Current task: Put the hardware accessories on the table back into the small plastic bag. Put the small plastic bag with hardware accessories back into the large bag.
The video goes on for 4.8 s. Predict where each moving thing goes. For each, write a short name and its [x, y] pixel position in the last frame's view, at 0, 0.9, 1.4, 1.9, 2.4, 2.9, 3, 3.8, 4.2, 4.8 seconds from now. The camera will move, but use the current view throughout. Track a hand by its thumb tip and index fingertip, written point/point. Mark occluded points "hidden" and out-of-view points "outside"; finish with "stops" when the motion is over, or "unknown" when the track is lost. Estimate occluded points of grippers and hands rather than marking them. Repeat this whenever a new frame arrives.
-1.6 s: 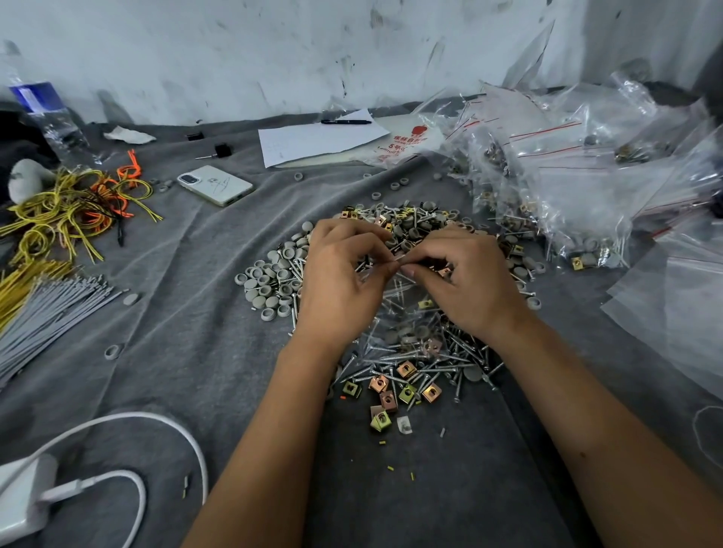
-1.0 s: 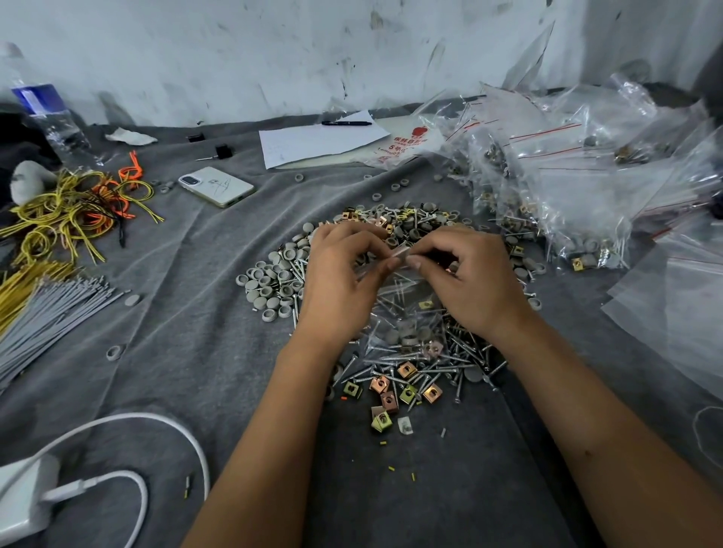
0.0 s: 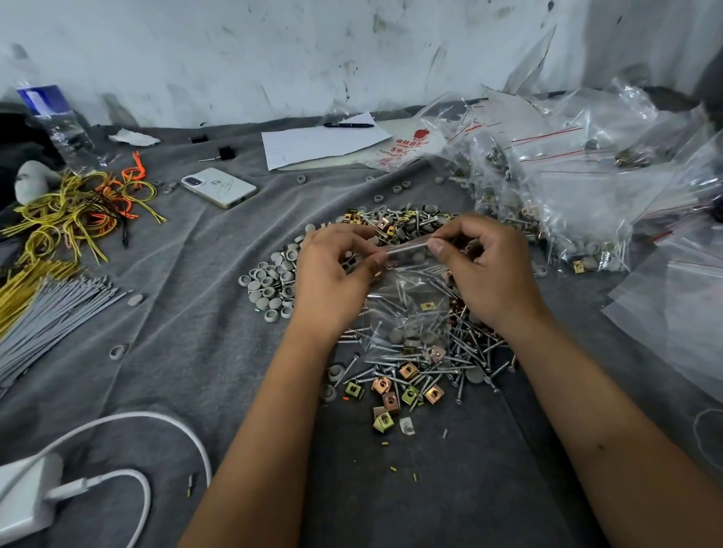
small clear zip bag with red stripe: [404, 305] [404, 299] [404, 299] [403, 305] [400, 296] [420, 257] [419, 254] [570, 208] [593, 199] [590, 210]
left hand: [383, 257]/[382, 257] [370, 249]/[372, 249] [374, 242]/[378, 244] [394, 254]/[392, 256] [395, 245]/[378, 227] [394, 245]/[398, 261] [391, 238]/[399, 256] [585, 224]/[552, 204] [626, 210]/[608, 196] [621, 207]/[614, 200]
right hand: [433, 245]/[431, 241] [436, 238]/[435, 234] [432, 237]/[431, 236] [410, 254]/[410, 252] [424, 238]/[421, 233] [471, 206]/[459, 209] [472, 202]/[453, 217] [693, 278]/[714, 262] outside outside

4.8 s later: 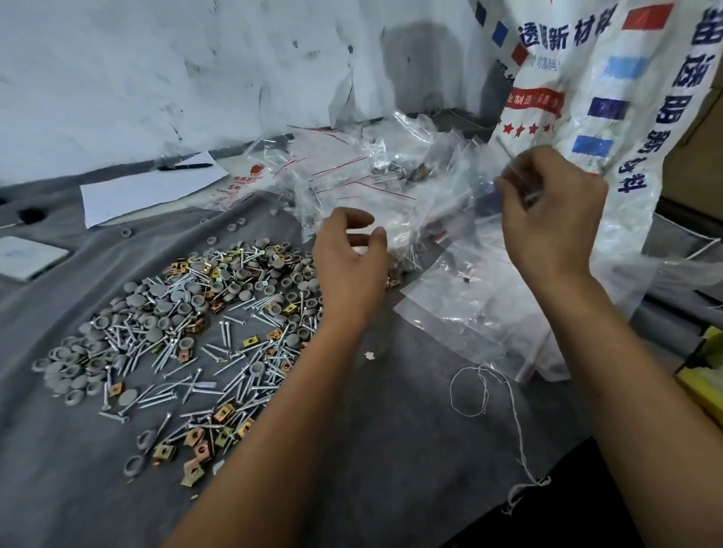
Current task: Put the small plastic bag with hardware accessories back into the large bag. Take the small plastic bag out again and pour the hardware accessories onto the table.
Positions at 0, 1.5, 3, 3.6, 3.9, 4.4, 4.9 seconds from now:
small clear zip bag with red stripe: [480, 209] [178, 283] [186, 286] [158, 303] [160, 300] [39, 265] [206, 321]
left hand: [375, 226]/[369, 221] [189, 303]/[200, 311] [175, 313]/[157, 310] [150, 328]/[150, 319] [158, 326]/[158, 325] [18, 303]/[28, 308] [194, 321]/[192, 323]
right hand: [499, 178]/[508, 175] [203, 325]/[214, 327] [238, 285]/[235, 275] [203, 360]/[221, 341] [211, 346]/[222, 331] [207, 318]/[205, 314] [196, 304]/[205, 293]

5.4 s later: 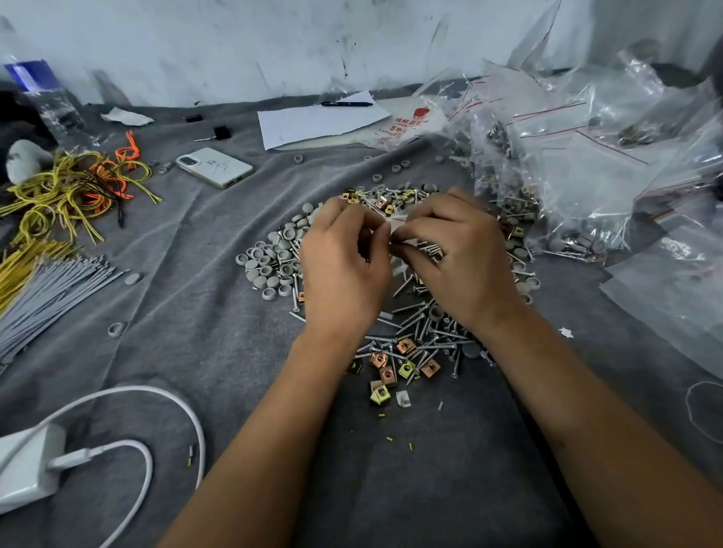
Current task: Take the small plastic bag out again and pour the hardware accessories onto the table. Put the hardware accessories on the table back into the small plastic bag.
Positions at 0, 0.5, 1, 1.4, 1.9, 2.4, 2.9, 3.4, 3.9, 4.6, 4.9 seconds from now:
small clear zip bag with red stripe: [390, 243] [393, 239] [391, 246] [394, 262] [391, 259] [374, 242] [381, 238] [376, 243] [391, 264] [389, 246] [389, 246]
left hand: [375, 228]/[374, 234] [364, 241]/[365, 246] [367, 239]/[370, 246] [378, 240]/[382, 245] [382, 232]/[383, 249] [343, 220]/[344, 237] [345, 221]/[345, 238] [346, 224]/[347, 238] [382, 233]/[380, 246] [363, 226]/[361, 241] [363, 226]/[362, 243]
right hand: [393, 245]/[400, 234] [408, 260]/[414, 252] [415, 235]/[415, 229] [401, 246]/[408, 238] [395, 250]/[401, 241] [372, 279]/[383, 271] [373, 293]/[380, 290] [395, 257]/[380, 251] [391, 246]/[400, 236] [394, 296]/[410, 287] [400, 306]/[409, 301]

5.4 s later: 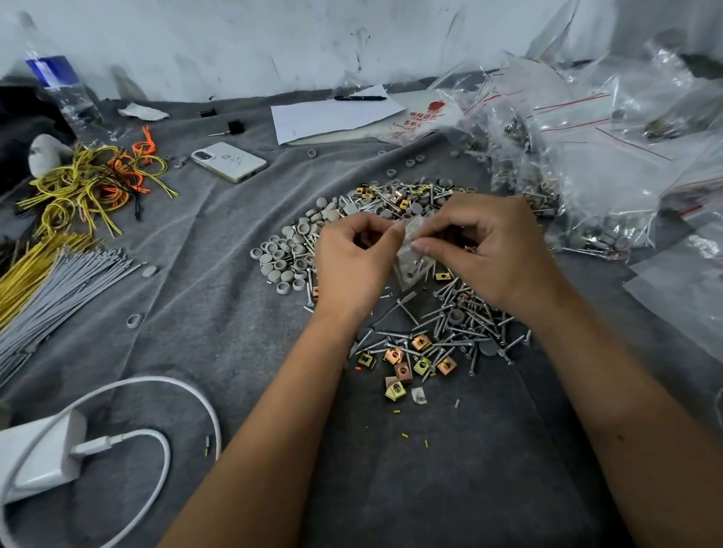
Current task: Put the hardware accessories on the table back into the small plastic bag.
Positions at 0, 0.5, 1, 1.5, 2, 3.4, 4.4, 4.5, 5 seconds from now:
small clear zip bag with red stripe: [411, 255] [404, 245] [386, 235] [398, 243] [405, 243] [403, 238] [420, 239] stops
silver screw: hidden hidden [400, 315] [412, 230] hidden hidden hidden hidden hidden
left hand: [396, 227]/[399, 240] [383, 223]/[387, 235] [337, 222]/[345, 232] [368, 215]/[373, 227] [381, 217]/[385, 230] [369, 214]/[373, 226] [390, 220]/[395, 231] stops
right hand: [413, 242]/[416, 233] [423, 237]/[426, 232] [400, 321]/[411, 313] [427, 226]/[424, 216] [432, 222]/[437, 212] [446, 311]/[446, 297] [466, 315]/[463, 304] [478, 337]/[471, 324] [473, 356]/[467, 336]

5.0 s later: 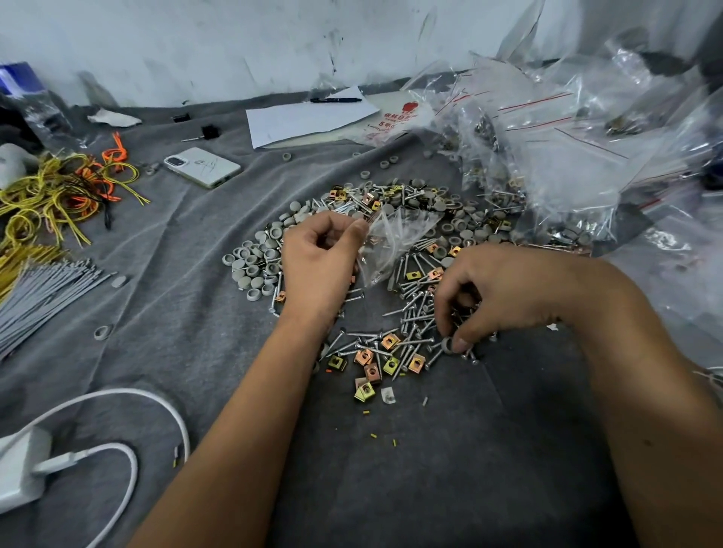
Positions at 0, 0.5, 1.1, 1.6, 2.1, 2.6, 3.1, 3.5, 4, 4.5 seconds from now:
small clear zip bag with red stripe: [393, 242] [375, 252] [352, 225] [350, 229] [363, 244] [365, 242] [320, 216] [370, 244] [370, 249] [382, 243]
left hand: [360, 224]/[364, 236] [361, 222]/[363, 234] [319, 213]/[319, 221] [317, 213]/[317, 218] [348, 216]/[352, 222] [348, 215]/[353, 223] [272, 193]/[278, 203] [354, 218]/[357, 222] [356, 219]/[362, 225] [361, 224]/[366, 230]
right hand: [441, 353]/[434, 334] [381, 248]/[379, 236] [313, 331]/[320, 315] [341, 319]/[345, 314] [376, 233]/[372, 217] [385, 221]/[390, 209] [352, 285]/[342, 279] [385, 223]/[392, 212] [385, 234]/[385, 221] [429, 287]/[437, 278]

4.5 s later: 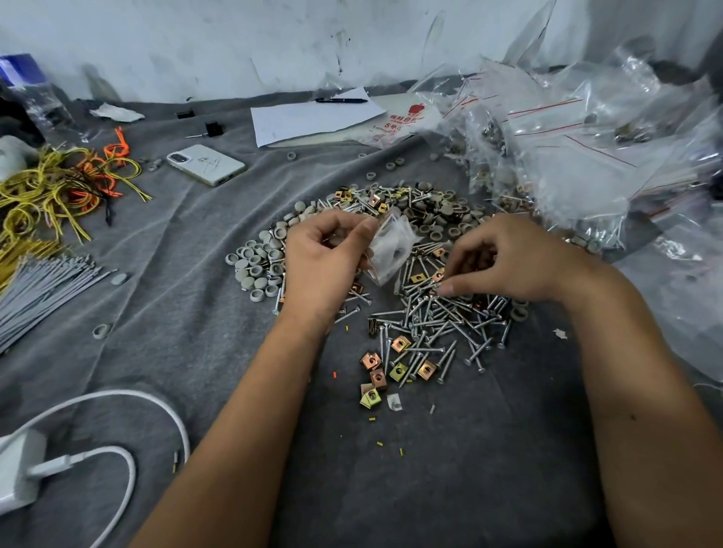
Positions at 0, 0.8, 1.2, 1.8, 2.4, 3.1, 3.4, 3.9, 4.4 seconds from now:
small clear zip bag with red stripe: [390, 246] [405, 258] [391, 246] [390, 245] [389, 245] [391, 246] [391, 246] [393, 247] [413, 258]
left hand: [369, 226]/[374, 232] [391, 248]/[396, 248] [366, 231]/[373, 233] [363, 231]/[371, 232] [365, 231]/[372, 231] [368, 232]/[375, 232] [368, 231]/[375, 233] [369, 232]/[376, 234] [397, 255]/[398, 256]
right hand: [437, 292]/[445, 282] [405, 268]/[403, 248] [421, 261]/[422, 252] [425, 248]/[423, 244] [455, 245]/[452, 235] [466, 237]/[465, 238] [478, 220]/[472, 229] [522, 198]/[511, 196] [523, 238]/[518, 220]

